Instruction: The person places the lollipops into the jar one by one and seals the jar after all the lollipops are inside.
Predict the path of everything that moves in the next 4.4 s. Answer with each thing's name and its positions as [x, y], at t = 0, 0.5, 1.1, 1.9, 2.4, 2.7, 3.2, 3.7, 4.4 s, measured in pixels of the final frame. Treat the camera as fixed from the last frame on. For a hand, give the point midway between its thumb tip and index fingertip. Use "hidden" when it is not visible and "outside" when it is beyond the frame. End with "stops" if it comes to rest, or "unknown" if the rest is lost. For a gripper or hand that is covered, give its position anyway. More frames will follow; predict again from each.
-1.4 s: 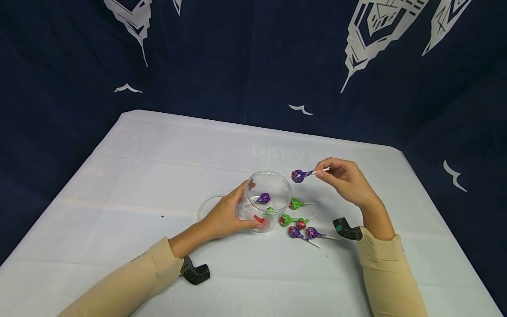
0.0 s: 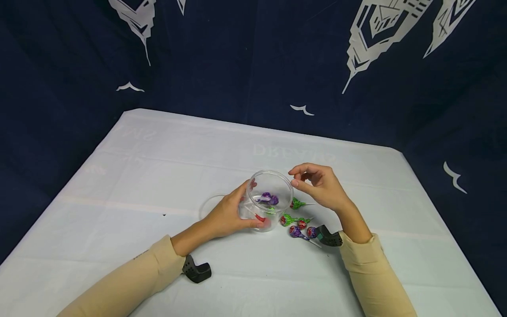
right hand: [297, 179] [300, 180] [304, 183] [316, 190] [314, 197] [314, 202] [314, 206] [315, 205] [317, 202]

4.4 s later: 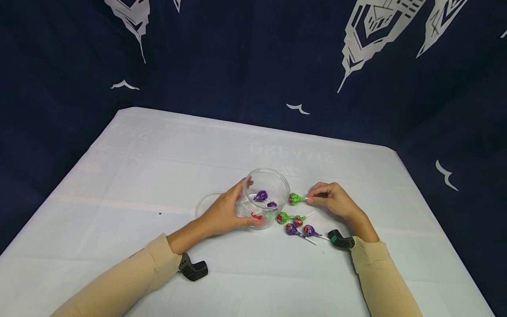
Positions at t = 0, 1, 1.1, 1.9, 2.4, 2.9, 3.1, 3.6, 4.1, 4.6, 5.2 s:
green lollipop: [295, 199] [300, 183] [300, 181] [300, 176] [296, 177] [289, 175] [286, 175] [279, 176] [273, 180] [259, 211] [259, 211]
right hand: [313, 200] [320, 188] [320, 186] [322, 182] [319, 181] [312, 178] [310, 178] [302, 177] [295, 177] [292, 177] [296, 179]

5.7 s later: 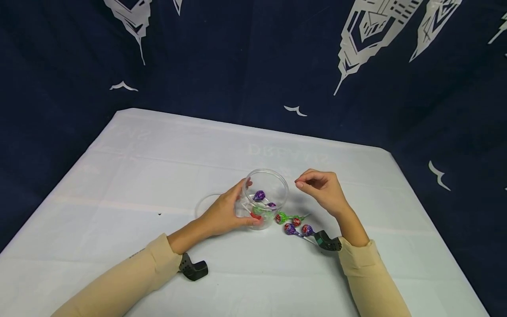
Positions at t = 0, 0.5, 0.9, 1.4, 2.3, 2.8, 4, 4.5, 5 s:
green and red lollipop: [296, 221] [296, 221] [296, 221] [296, 221] [296, 221] [298, 221] [300, 215] [301, 206] [303, 203]
right hand: [301, 185] [308, 189] [312, 194] [312, 205] [310, 216] [310, 218] [314, 215] [316, 208] [317, 206]

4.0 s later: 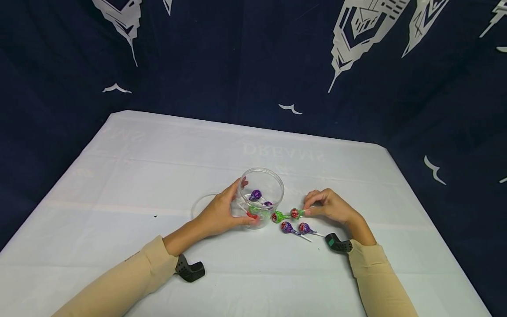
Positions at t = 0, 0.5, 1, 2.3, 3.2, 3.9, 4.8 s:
green and red lollipop: [295, 213] [297, 204] [299, 201] [300, 187] [298, 180] [285, 177] [270, 182]
right hand: [310, 213] [312, 206] [314, 204] [317, 191] [316, 183] [304, 178] [287, 180]

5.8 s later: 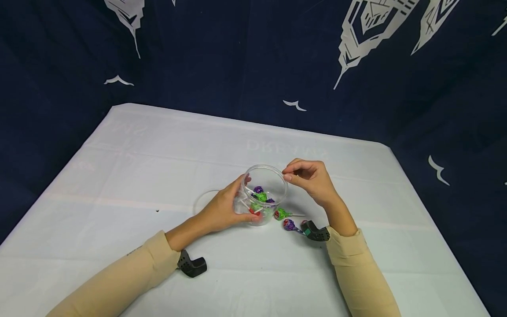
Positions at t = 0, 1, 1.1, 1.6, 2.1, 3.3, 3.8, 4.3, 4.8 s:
right hand: [289, 177] [298, 185] [300, 186] [303, 190] [305, 195] [303, 211] [301, 215] stops

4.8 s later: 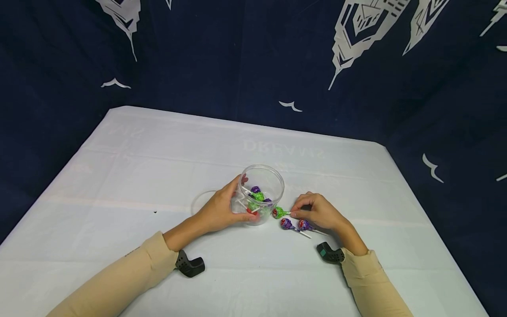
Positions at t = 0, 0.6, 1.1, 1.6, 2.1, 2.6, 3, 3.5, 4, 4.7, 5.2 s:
green and red lollipop: [278, 212] [279, 210] [282, 207] [287, 202] [292, 195] [294, 190] [295, 185] [294, 181] [290, 175] [275, 177] [268, 180]
right hand: [297, 215] [298, 214] [301, 211] [306, 207] [310, 200] [314, 195] [316, 191] [316, 186] [311, 180] [296, 176] [287, 175]

